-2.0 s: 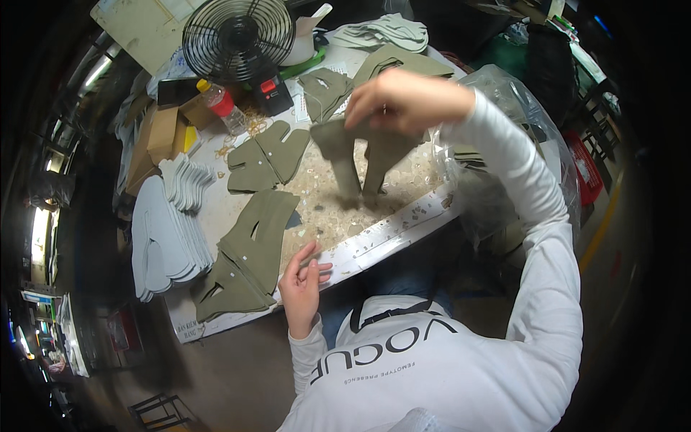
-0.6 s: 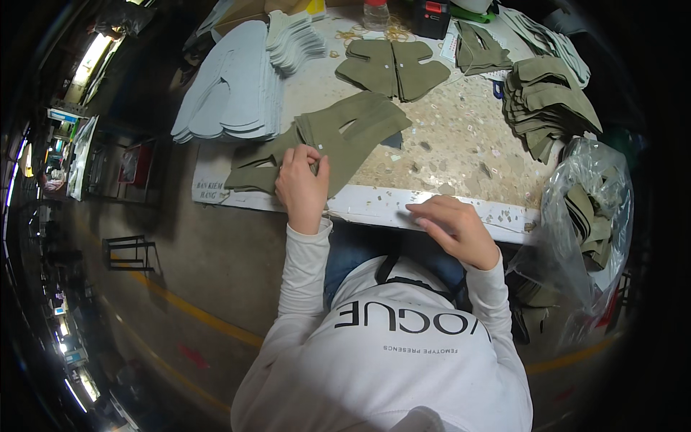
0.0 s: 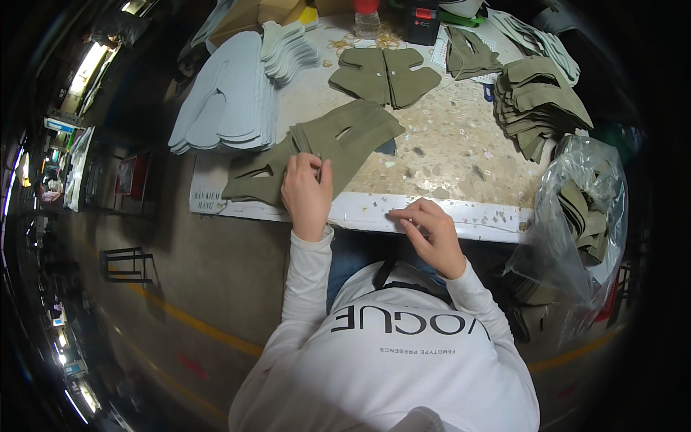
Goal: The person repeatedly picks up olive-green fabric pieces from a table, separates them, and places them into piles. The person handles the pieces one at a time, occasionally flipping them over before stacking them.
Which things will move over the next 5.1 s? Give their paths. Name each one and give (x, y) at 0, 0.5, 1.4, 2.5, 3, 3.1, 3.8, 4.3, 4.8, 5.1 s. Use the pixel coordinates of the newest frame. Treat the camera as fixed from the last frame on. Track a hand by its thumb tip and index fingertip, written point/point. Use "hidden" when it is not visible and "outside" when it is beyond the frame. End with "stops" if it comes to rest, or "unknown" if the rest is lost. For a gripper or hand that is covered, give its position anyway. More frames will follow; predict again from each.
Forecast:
long forked olive fabric piece: (335, 146) (366, 186) (448, 193) (446, 196) (441, 196) (440, 197) (440, 191) stops
long forked olive fabric piece: (270, 175) (270, 175) (270, 175) (270, 175) (270, 175) (270, 175) (281, 176) (288, 154) (400, 182) (405, 183)
left hand: (327, 163)/(315, 160) (362, 203)/(348, 161) (453, 213)/(455, 171) (443, 207)/(448, 183) (426, 183)/(430, 166) (369, 180)/(372, 171) (305, 215)/(299, 201) (293, 141)/(293, 133) (413, 236)/(422, 228) (400, 226)/(406, 215)
right hand: (401, 226)/(393, 217) (415, 149)/(366, 145) (486, 183)/(499, 162) (486, 163)/(492, 161) (506, 171)/(513, 160) (495, 182)/(502, 165) unknown

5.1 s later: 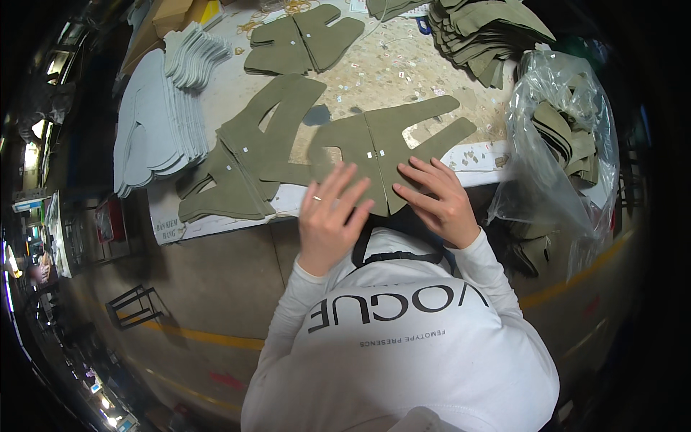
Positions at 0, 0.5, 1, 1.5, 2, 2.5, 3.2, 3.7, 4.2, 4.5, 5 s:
long forked olive fabric piece: (393, 146) (396, 151) (374, 143) (243, 168) (330, 109) (343, 174) (342, 156) (340, 174) (343, 171) (348, 169) (345, 109)
long forked olive fabric piece: (352, 149) (356, 164) (356, 164) (356, 164) (439, 171) (411, 105) (411, 156) (411, 152) (412, 154) (411, 154) (431, 127)
left hand: (359, 197)/(362, 183) (296, 177)/(313, 168) (361, 141)/(357, 101) (217, 166)/(197, 141) (327, 124)/(278, 94) (316, 194)/(301, 170) (383, 200)/(385, 184) (338, 197)/(335, 182) (367, 210)/(377, 194) (373, 208)/(384, 193) (265, 60)/(248, 55)
right hand: (413, 203)/(397, 186) (419, 201)/(414, 188) (436, 177)/(427, 160) (367, 153)/(378, 101) (438, 171)/(424, 146) (444, 124)/(451, 76) (441, 160)/(438, 124) (435, 127)/(428, 101) (447, 161)/(443, 142) (444, 154)/(437, 133) (351, 22)/(352, 14)

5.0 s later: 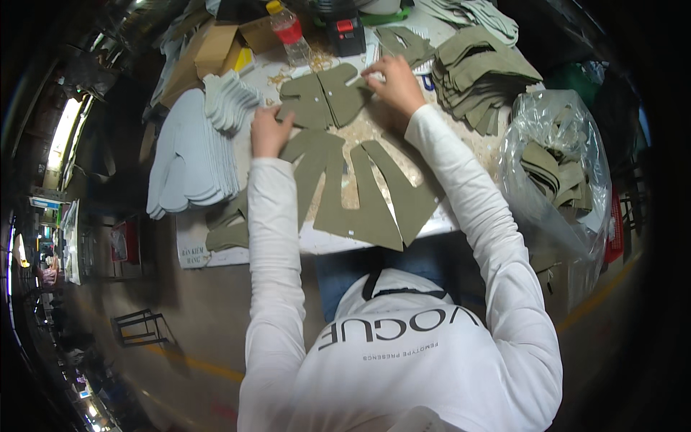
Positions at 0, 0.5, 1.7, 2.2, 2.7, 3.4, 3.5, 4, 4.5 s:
short notched olive fabric piece: (306, 102) (307, 102) (228, 257) (231, 242) (409, 214) (420, 196) (420, 197) (429, 184) (429, 184)
short notched olive fabric piece: (345, 93) (347, 93) (351, 208) (353, 215) (335, 209) (335, 209) (335, 209) (355, 217) (354, 219)
left hand: (292, 113)/(277, 106) (295, 111)/(282, 110) (198, 266)/(203, 256) (208, 243)/(208, 235) (383, 211)/(355, 169) (401, 213)/(379, 175) (400, 217)/(385, 187) (325, 219)/(312, 214) (328, 223)/(313, 217)
right hand: (366, 81)/(367, 73) (370, 90)/(374, 81) (387, 214)/(375, 192) (396, 221)/(387, 199) (453, 181)/(449, 161) (447, 178)/(442, 166) (447, 177)/(443, 166) (392, 245)/(387, 231) (404, 240)/(405, 220)

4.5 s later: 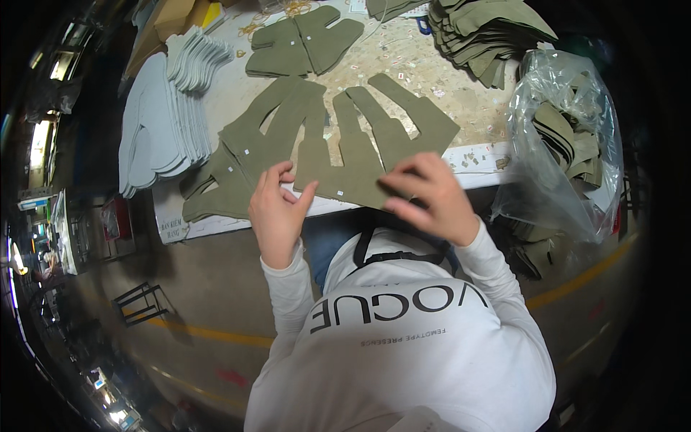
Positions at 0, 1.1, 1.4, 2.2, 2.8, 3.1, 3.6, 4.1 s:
long forked olive fabric piece: (345, 113) (401, 137) (364, 154) (338, 212) (343, 212) (346, 194) (343, 196) (405, 158)
long forked olive fabric piece: (394, 92) (412, 108) (453, 144) (318, 193) (339, 197) (351, 177) (351, 180) (411, 154)
short notched olive fabric piece: (426, 135) (457, 135) (494, 134) (373, 170) (389, 152) (400, 137) (402, 142) (432, 155)
short notched olive fabric piece: (340, 176) (350, 154) (313, 174) (301, 209) (311, 207) (314, 178) (306, 193) (362, 166)
left hand: (310, 182)/(293, 176) (317, 122)/(315, 103) (298, 163)/(285, 142) (291, 206)/(282, 203) (297, 209)/(287, 181) (301, 185)/(294, 156) (295, 207)/(273, 165) (332, 183)/(327, 111)
right hand: (397, 200)/(397, 178) (479, 133)/(473, 106) (517, 129)/(502, 94) (389, 159)/(369, 137) (405, 142)/(382, 120) (412, 125)/(391, 104) (416, 132)/(397, 111) (437, 146)/(428, 127)

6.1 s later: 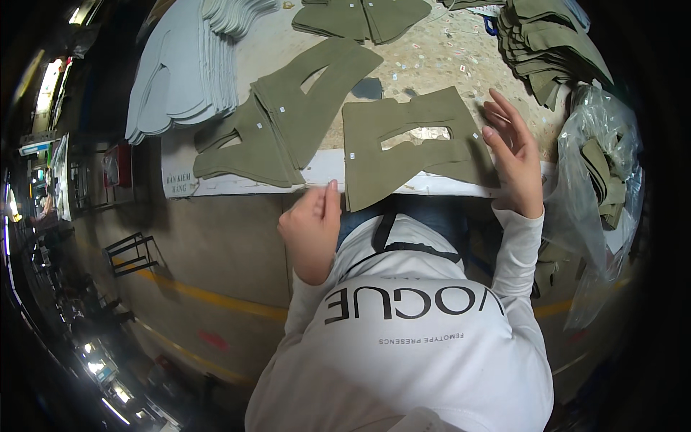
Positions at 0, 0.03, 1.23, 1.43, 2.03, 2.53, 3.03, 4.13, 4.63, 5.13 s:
long forked olive fabric piece: (423, 154) (423, 154) (423, 154) (423, 154) (423, 154) (423, 154) (423, 154) (427, 185) (457, 151) (476, 148)
long forked olive fabric piece: (426, 111) (426, 111) (506, 167) (396, 163) (391, 168) (396, 166) (389, 167) (412, 175) (506, 108) (412, 100)
short notched olive fabric piece: (462, 138) (462, 138) (527, 130) (487, 135) (450, 146) (457, 146) (448, 147) (457, 127) (533, 90) (408, 135)
short notched olive fabric piece: (368, 151) (368, 151) (368, 151) (368, 151) (363, 150) (354, 148) (350, 162) (370, 173) (383, 171) (413, 152)
left hand: (343, 198)/(333, 187) (340, 204)/(330, 196) (330, 191)/(329, 174) (328, 193)/(328, 177) (361, 171)/(357, 140) (366, 171)/(354, 167) (356, 182)/(337, 180) (386, 214)/(385, 174) (376, 206)/(368, 156) (385, 196)/(365, 136)
right hand: (483, 130)/(490, 92) (483, 128)/(490, 91) (554, 135)/(542, 81) (516, 140)/(507, 81) (465, 143)/(453, 116) (472, 150)/(466, 116) (463, 149)/(454, 114) (467, 118)/(452, 106) (544, 94)/(532, 60) (397, 197)/(401, 150)

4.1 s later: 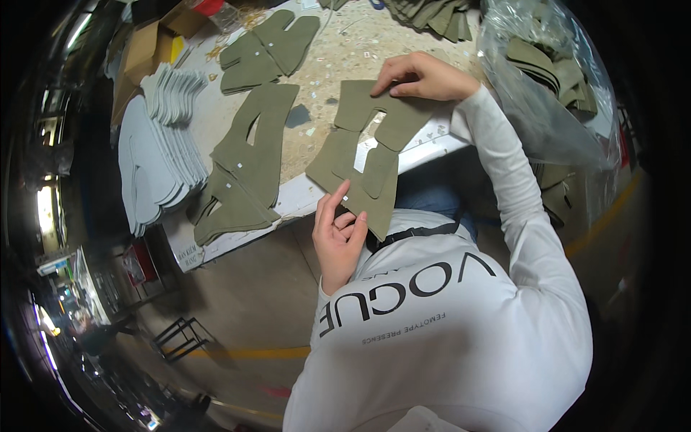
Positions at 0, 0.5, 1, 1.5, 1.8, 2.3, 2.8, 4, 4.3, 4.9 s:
long forked olive fabric piece: (383, 173) (395, 129) (405, 118) (411, 61) outside outside outside hidden hidden hidden
long forked olive fabric piece: (376, 171) (408, 67) (337, 108) (397, 63) outside outside stops
short notched olive fabric piece: (391, 108) (419, 35) (341, 139) (418, 38) hidden hidden hidden hidden hidden hidden
short notched olive fabric piece: (345, 186) (354, 180) (367, 149) (417, 44) hidden hidden hidden hidden hidden hidden
long forked olive fabric piece: (252, 154) (252, 154) (252, 154) (252, 154) (252, 154) (252, 154) (256, 149) (382, 117) stops
left hand: (362, 215)/(345, 181) (349, 211)/(321, 172) (348, 199)/(308, 158) (344, 172)/(343, 151) (345, 172)/(346, 156) (287, 186)/(283, 173) (260, 174)/(240, 177) (366, 148)/(352, 111) (245, 211)/(245, 205) (234, 210)/(224, 207)
right hand: (395, 96)/(376, 93) (432, 30)/(398, 10) (357, 195)/(335, 155) (426, 18)/(384, 15) outside outside (375, 153)/(354, 146) (424, 54)/(398, 40) (443, 66)/(435, 40) (410, 160)/(390, 133)

